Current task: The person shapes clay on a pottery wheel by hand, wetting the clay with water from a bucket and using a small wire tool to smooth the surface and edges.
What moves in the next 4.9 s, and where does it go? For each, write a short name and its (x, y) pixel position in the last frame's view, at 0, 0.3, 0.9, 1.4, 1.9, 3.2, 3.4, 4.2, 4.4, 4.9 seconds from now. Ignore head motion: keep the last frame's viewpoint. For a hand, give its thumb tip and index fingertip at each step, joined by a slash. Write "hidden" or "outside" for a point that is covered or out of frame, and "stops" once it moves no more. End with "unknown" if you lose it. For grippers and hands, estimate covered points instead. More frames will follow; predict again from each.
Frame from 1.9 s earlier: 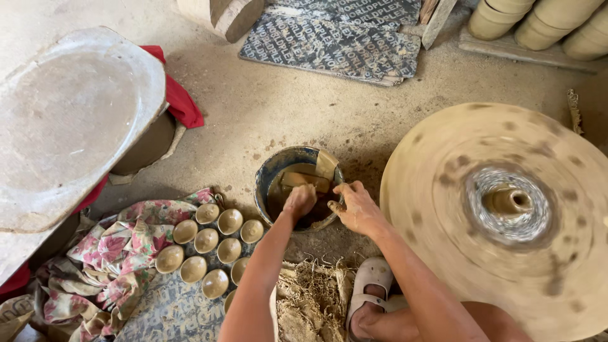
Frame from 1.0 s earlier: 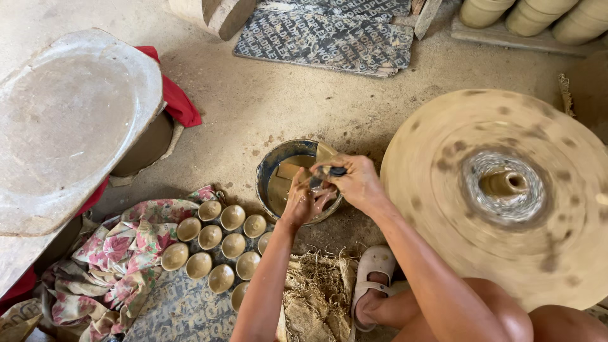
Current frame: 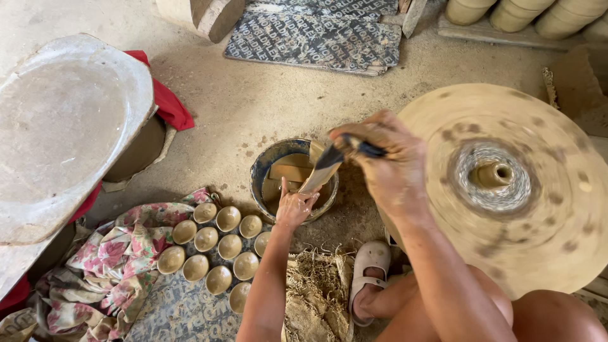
clay-stained blue cloth strip: (328, 163) (380, 172) (551, 143) (441, 178) (471, 187) (470, 189) (463, 188) (465, 183) (470, 185) (476, 183)
round pottery wheel: (494, 188) (494, 188) (494, 188) (494, 188) (494, 188) (494, 188) (494, 188) (498, 195) (479, 198) (507, 196)
left hand: (317, 194)/(320, 190) (307, 173)/(310, 156) outside/(566, 92) (417, 171)/(400, 164) (477, 174)/(486, 168) (470, 169)/(476, 162) (465, 171)/(469, 162) (462, 175)/(462, 158) (468, 180)/(462, 160) (475, 183)/(463, 158)
right hand: (343, 141)/(339, 134) (395, 129)/(402, 109) (516, 186)/(507, 151) (524, 180)/(521, 178) (603, 195)/outside (543, 324)/(527, 317) (604, 257)/outside outside (602, 200)/(602, 208) outside

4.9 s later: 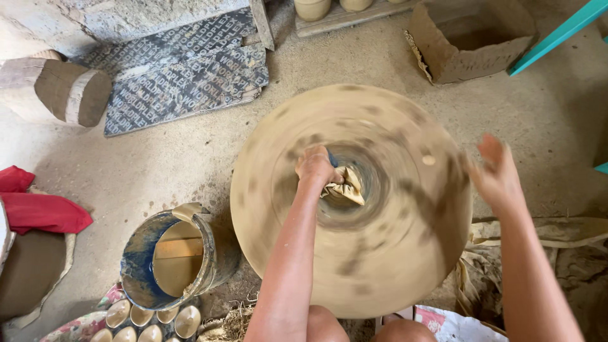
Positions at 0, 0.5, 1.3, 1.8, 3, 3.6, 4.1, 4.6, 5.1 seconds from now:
clay-stained blue cloth strip: (344, 181) (343, 181) (335, 178) (334, 178) (332, 176) (333, 176) stops
left hand: (341, 182)/(325, 160) (340, 180)/(321, 164) (340, 176)/(323, 169) (338, 174)/(321, 168) (336, 173)/(318, 168) (337, 164)/(322, 172) (336, 171)/(318, 170) stops
right hand: (458, 153)/(492, 135) (462, 285)/(465, 273) (424, 263)/(442, 234) (419, 262)/(439, 234) (417, 260)/(437, 235) (414, 259)/(433, 234) stops

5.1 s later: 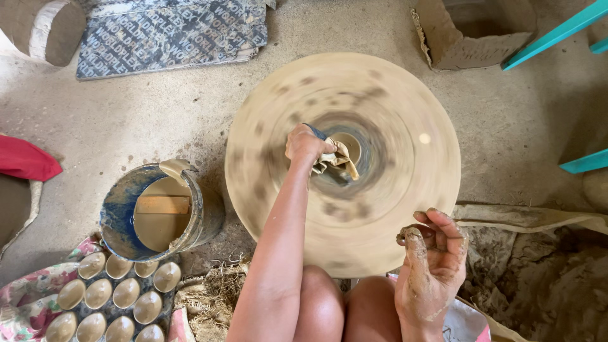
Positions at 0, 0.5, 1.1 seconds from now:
clay-stained blue cloth strip: (333, 156) (331, 154) (309, 151)
left hand: (334, 148)/(315, 144) (334, 147)/(316, 143) (312, 145)/(287, 132)
right hand: (412, 235)/(433, 215) (403, 235)/(430, 218) (440, 216)/(450, 209)

